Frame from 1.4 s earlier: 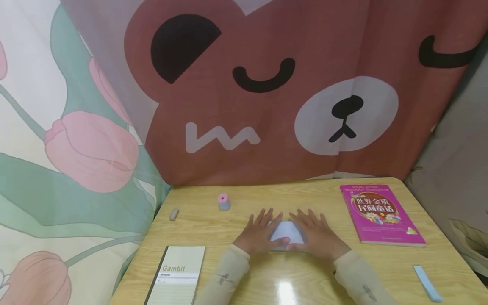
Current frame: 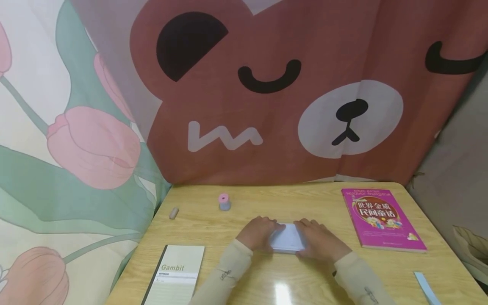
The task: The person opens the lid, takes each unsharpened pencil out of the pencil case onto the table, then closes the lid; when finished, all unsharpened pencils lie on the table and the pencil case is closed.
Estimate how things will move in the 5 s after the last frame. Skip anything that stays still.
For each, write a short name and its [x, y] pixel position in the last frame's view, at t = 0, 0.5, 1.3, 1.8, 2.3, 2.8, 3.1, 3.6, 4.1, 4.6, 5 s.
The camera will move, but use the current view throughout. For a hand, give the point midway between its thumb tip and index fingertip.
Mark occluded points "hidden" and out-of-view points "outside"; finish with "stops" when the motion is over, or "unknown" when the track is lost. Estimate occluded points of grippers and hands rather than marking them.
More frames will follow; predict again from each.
light blue pencil case: [285, 238] [285, 237] [284, 238] [284, 237] [284, 236] [284, 234] [284, 233] [283, 229] stops
left hand: [280, 242] [279, 243] [280, 241] [276, 237] [275, 222] [262, 231] [266, 234] [266, 231] [265, 229] stops
right hand: [298, 240] [297, 240] [298, 239] [294, 234] [292, 222] [291, 217] [291, 216] [296, 208] [297, 235] stops

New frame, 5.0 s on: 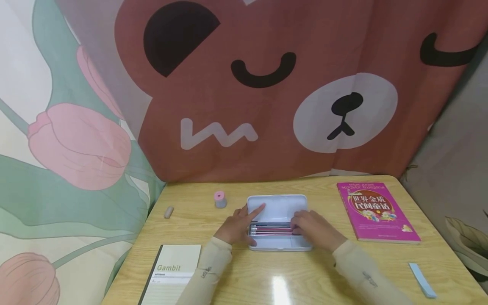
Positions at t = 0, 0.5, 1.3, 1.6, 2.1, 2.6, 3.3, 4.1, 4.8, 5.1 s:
red striped pencil: [284, 230] [321, 236] [353, 256] stops
red striped pencil: hidden hidden hidden hidden hidden hidden [281, 234] [284, 233] [328, 241] [347, 258]
right hand: [295, 232] [332, 237] [368, 259] [366, 258] [331, 239] [296, 234] [293, 235] [294, 235] [337, 246] [360, 262]

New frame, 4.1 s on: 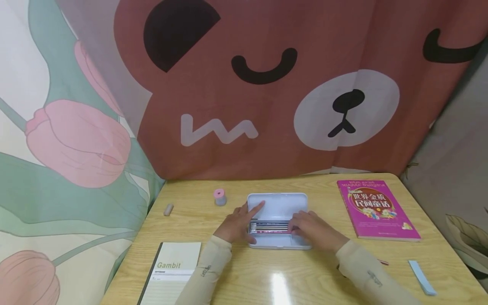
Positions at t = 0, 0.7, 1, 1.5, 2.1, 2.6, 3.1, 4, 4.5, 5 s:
red striped pencil: [284, 230] [328, 239] [347, 256] [351, 263] stops
right hand: [294, 233] [337, 244] [360, 260] [365, 267] [366, 266] [355, 255] [354, 255] [293, 227] [281, 237] [282, 236]

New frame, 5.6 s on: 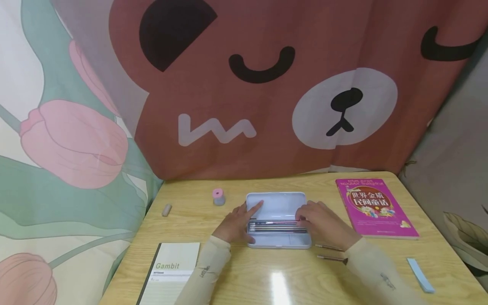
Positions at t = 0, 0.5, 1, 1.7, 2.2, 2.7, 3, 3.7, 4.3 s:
red striped pencil: [288, 223] [340, 231] [349, 241] stops
right hand: [300, 226] [342, 234] [350, 244] [335, 237] [305, 232] [284, 232] [281, 234] [282, 235] [284, 232]

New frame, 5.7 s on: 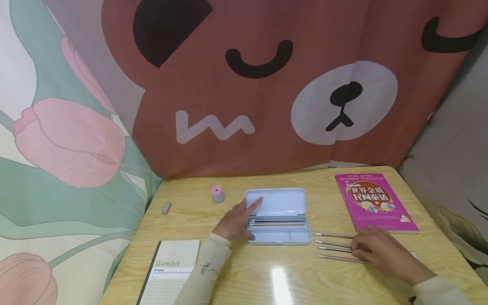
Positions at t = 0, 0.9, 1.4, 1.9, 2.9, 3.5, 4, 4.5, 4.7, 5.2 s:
tan striped pencil: hidden hidden hidden [279, 223] [302, 219] [349, 235] [348, 241] stops
right hand: [354, 255] [335, 238] [305, 225] [293, 227] [315, 221] [365, 238] [363, 246] [354, 239] [339, 231] [299, 227]

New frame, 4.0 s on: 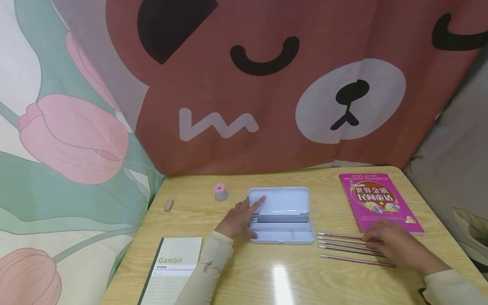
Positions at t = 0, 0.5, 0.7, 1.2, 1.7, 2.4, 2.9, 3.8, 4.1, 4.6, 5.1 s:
pink striped pencil: hidden hidden hidden hidden hidden [283, 223] [283, 227] [347, 244] [354, 252] stops
right hand: [367, 247] [358, 240] [342, 232] [302, 227] [289, 232] [288, 231] [287, 229] [353, 247] [360, 257] [357, 256] [326, 229]

